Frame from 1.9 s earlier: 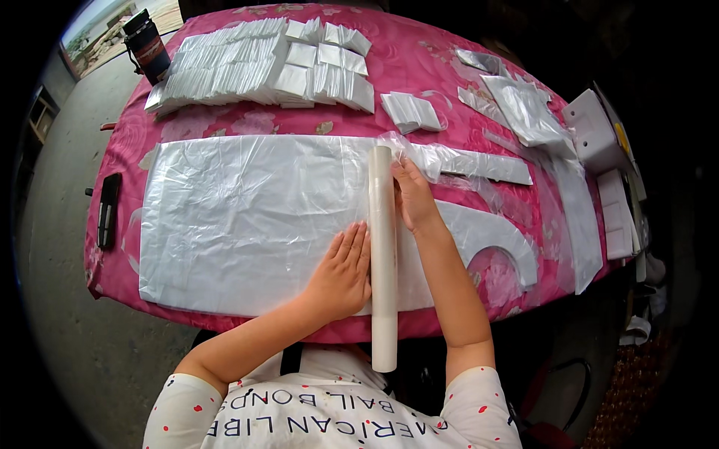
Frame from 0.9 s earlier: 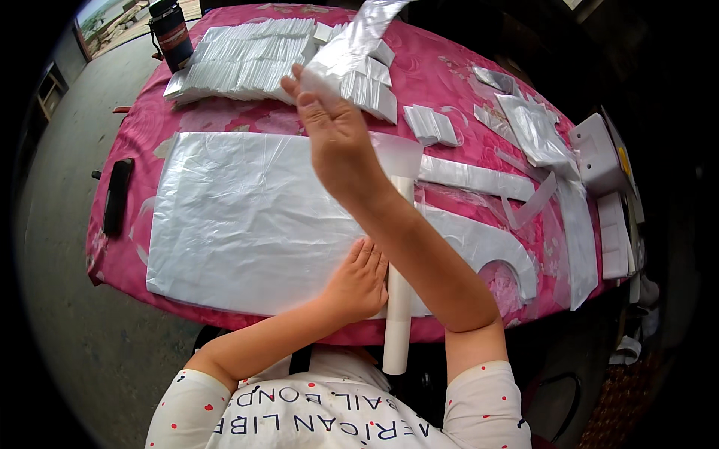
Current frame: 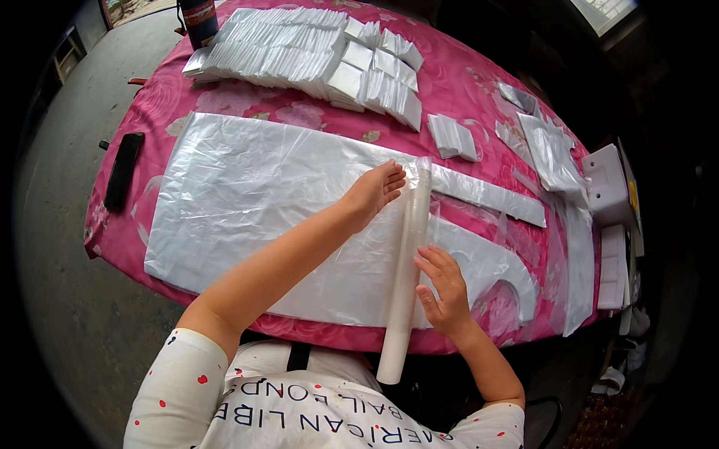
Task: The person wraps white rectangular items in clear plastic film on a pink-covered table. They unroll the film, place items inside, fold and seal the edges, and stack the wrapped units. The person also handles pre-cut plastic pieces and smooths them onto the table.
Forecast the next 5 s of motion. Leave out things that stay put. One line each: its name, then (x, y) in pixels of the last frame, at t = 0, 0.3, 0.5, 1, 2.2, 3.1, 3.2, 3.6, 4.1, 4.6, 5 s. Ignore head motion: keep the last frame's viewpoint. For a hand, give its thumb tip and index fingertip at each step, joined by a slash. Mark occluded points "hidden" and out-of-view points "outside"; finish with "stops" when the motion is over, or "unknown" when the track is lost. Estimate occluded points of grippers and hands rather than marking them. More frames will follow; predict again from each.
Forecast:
white plastic pipe: (406, 273) (405, 273) (388, 265) (254, 237) (231, 229) (275, 271) (268, 284) (262, 299) (264, 321) (296, 339) (323, 275)
clear plastic bag: (303, 219) (305, 221) (289, 221) (236, 228) (234, 210) (289, 252) (283, 261) (282, 273) (339, 242) (381, 237) (328, 233)
left hand: (389, 161)/(398, 169) (394, 160)/(395, 174) (351, 150)/(356, 153) (150, 270)/(168, 259) (195, 342)/(241, 321) (238, 326)/(255, 333) (233, 336)/(252, 348) (230, 349)/(247, 355) (236, 358)/(244, 351) (227, 354)/(232, 324) (309, 301)/(326, 264)
right hand: (413, 290)/(416, 260) (418, 311)/(416, 272) (385, 303)/(375, 263) (274, 260)/(259, 225) (223, 176)/(232, 165) (296, 219)/(305, 206) (340, 199)/(343, 191) (333, 207)/(331, 216) (405, 182)/(404, 186) (447, 174)/(444, 176) (369, 163)/(367, 165)

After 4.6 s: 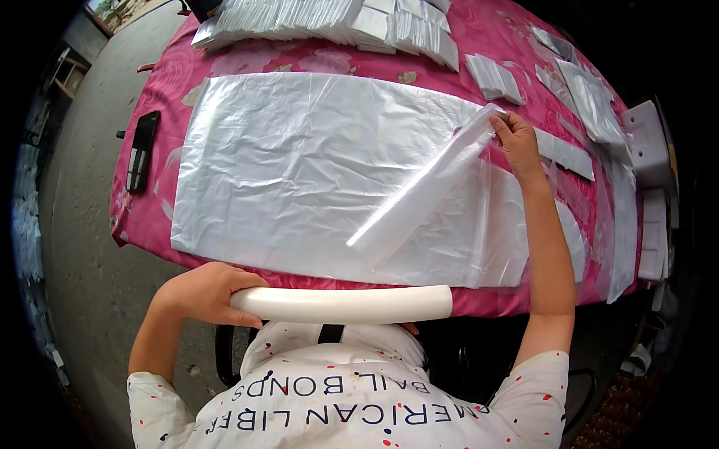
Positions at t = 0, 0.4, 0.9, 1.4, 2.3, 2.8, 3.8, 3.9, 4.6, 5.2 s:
white plastic pipe: (337, 305) (364, 232) (362, 231) (395, 202) (364, 155) (369, 122) stops
clear plastic bag: (425, 187) (366, 186) (364, 180) (357, 207) (358, 211) (349, 238) (362, 186) (360, 186) (364, 189) (361, 237)
left hand: (261, 329)/(266, 295) (350, 263)/(368, 219) (347, 325)/(367, 272) (359, 325)/(375, 274) (349, 299)/(381, 279) (339, 310)/(365, 296) (343, 232)/(335, 182) (348, 236)/(341, 185) (354, 241)/(363, 191) (336, 274)/(363, 249)
right hand: (491, 117)/(487, 119) (405, 106)/(404, 109) (409, 97)/(431, 79) (400, 223)/(394, 187) (379, 169)/(357, 141) (388, 228)/(350, 207) (379, 213)/(383, 223) (379, 211)/(383, 223) (382, 223)/(370, 186) (387, 253)/(370, 238)

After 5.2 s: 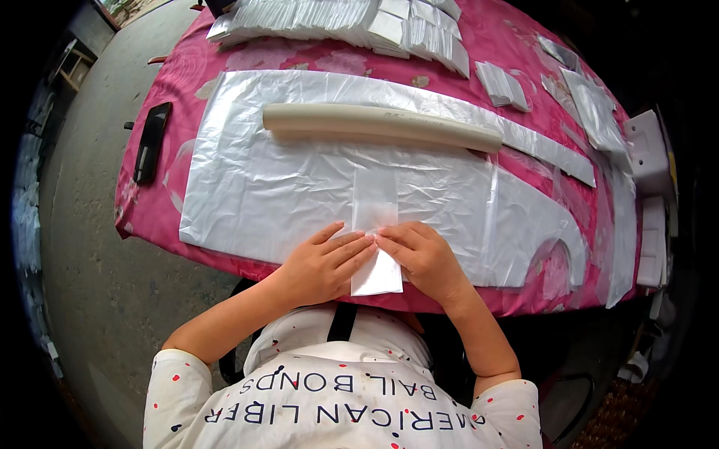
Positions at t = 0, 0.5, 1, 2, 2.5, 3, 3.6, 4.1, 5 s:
white plastic pipe: (385, 123) (385, 123) (385, 123) (385, 123) (385, 123) (385, 123) (386, 132) (395, 179) (450, 218)
clear plastic bag: (376, 232) (378, 206) (374, 203) (359, 271) (375, 257) (519, 78) (512, 88) stops
clear plastic bag: (331, 180) (331, 180) (331, 180) (331, 180) (331, 180) (331, 180) (331, 180) (331, 180) (410, 179)
left hand: (347, 270)/(376, 246) (358, 227)/(350, 180) (364, 215)/(350, 159) (344, 304)/(362, 246) (343, 304)/(355, 234) (350, 279)/(355, 223) (367, 272)/(388, 231) (410, 250)/(424, 196) (448, 288)/(465, 224)
right hand: (398, 251)/(382, 235) (396, 218)/(396, 221) (391, 210)/(398, 222) (404, 276)/(408, 258) (386, 250)/(381, 236) (528, 90)/(529, 84) (454, 162)/(456, 130) (465, 252)/(470, 216) (568, 234)/(573, 235)

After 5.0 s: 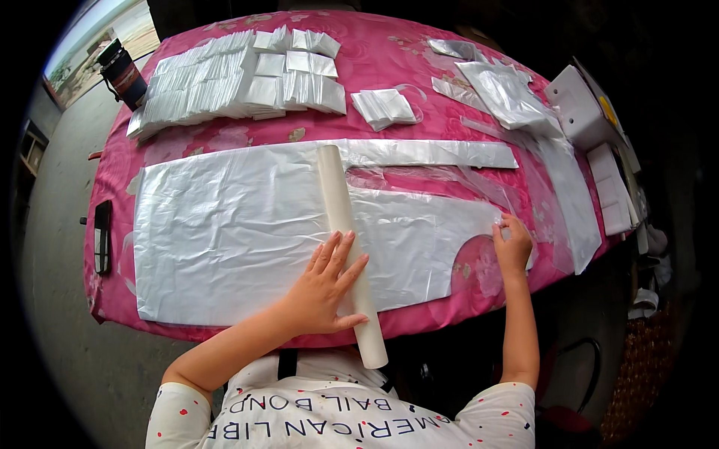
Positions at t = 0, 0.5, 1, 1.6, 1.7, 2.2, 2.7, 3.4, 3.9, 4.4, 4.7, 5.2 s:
white plastic pipe: (349, 254) (347, 249) (351, 253) (373, 251) (370, 252) (371, 250) (371, 253) (364, 254) stops
clear plastic bag: (298, 230) (288, 241) (259, 245) (265, 240) (261, 240) (264, 238) (257, 237) (251, 236) (247, 230) (251, 231) (246, 234) (252, 235)
left hand: (367, 317)/(364, 255) (324, 274)/(326, 256) (212, 266)/(219, 250) (192, 257)/(198, 245) (180, 262)/(190, 251) (159, 240)/(161, 222) (353, 276)/(352, 237) (356, 277)/(350, 239) (359, 277)/(352, 241) (359, 270)/(353, 237) (341, 240)/(342, 204) (308, 155)/(330, 164)
right hand: (497, 224)/(503, 223) (326, 355)/(307, 310) (354, 342)/(382, 320) (370, 340)/(388, 327) (370, 340)/(386, 327) (370, 340)/(386, 328) (367, 342)/(387, 332) (426, 174)/(426, 175) (257, 143)/(261, 151) (172, 353)/(179, 339) (293, 313)/(280, 294) (366, 299)/(358, 259)

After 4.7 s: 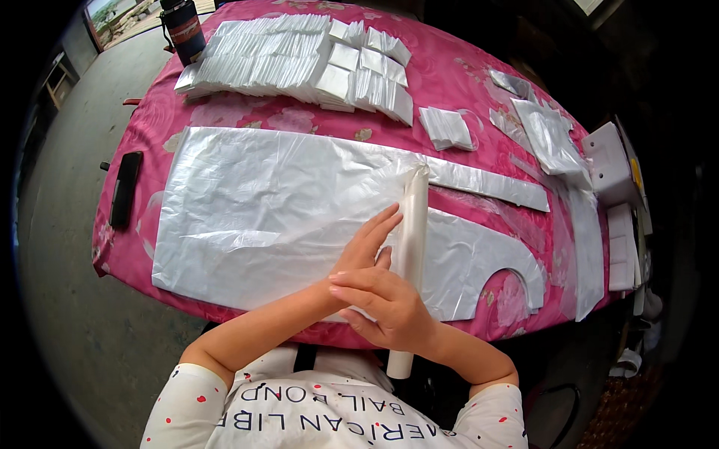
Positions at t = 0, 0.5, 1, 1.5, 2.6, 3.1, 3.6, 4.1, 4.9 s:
white plastic pipe: (412, 265) (405, 265) (291, 239) (220, 239) (255, 240) (278, 255) (275, 291) (268, 311) (272, 309)
clear plastic bag: (298, 222) (298, 223) (280, 230) (220, 228) (260, 223) (288, 234) (289, 266) (285, 281) (304, 268)
left hand: (393, 248)/(398, 213) (369, 156)/(385, 170) (198, 204)/(216, 196) (189, 322)/(184, 298) (250, 324)/(249, 292) (268, 365)/(277, 334) (239, 340)/(268, 343) (234, 350)/(266, 357) (239, 364)/(263, 354)
right hand: (341, 313)/(333, 292) (401, 308)/(401, 269) (254, 381)/(223, 346) (215, 254)/(201, 220) (233, 214)/(253, 203) (282, 186)/(292, 184) (336, 188)/(348, 177) (335, 207)/(335, 216) (364, 191)/(365, 200)

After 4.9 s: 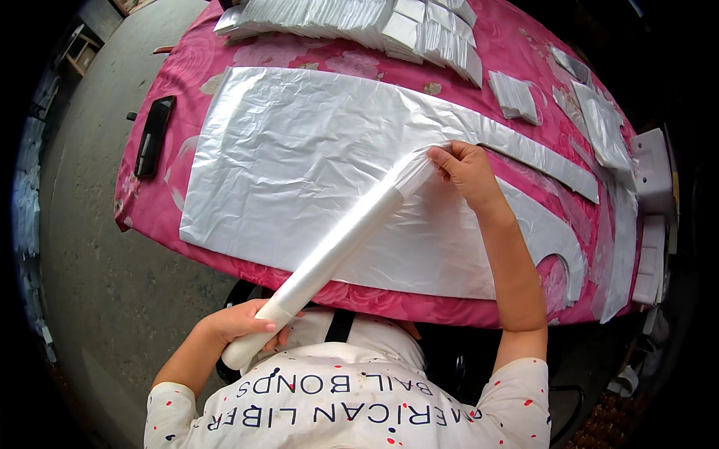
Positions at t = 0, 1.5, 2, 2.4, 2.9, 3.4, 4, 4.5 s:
white plastic pipe: (317, 269) (379, 232) (507, 184) (397, 244) (412, 122) stops
clear plastic bag: (357, 227) (386, 192) (385, 200) (383, 206) (379, 206) (375, 239) (387, 186) (385, 185)
left hand: (275, 331)/(300, 317) (359, 326)/(382, 272) (353, 322)/(392, 278) (364, 307)/(390, 288) (358, 308)/(387, 295) (345, 307)/(372, 287) (360, 241)/(354, 185) (375, 253)/(377, 199)
right hand: (432, 150)/(432, 161) (408, 192)/(407, 155) (498, 194)/(509, 163) (403, 257)/(390, 228) (412, 144)/(403, 112) (392, 268)/(371, 244) (398, 216)/(397, 217) (398, 218)/(406, 183)

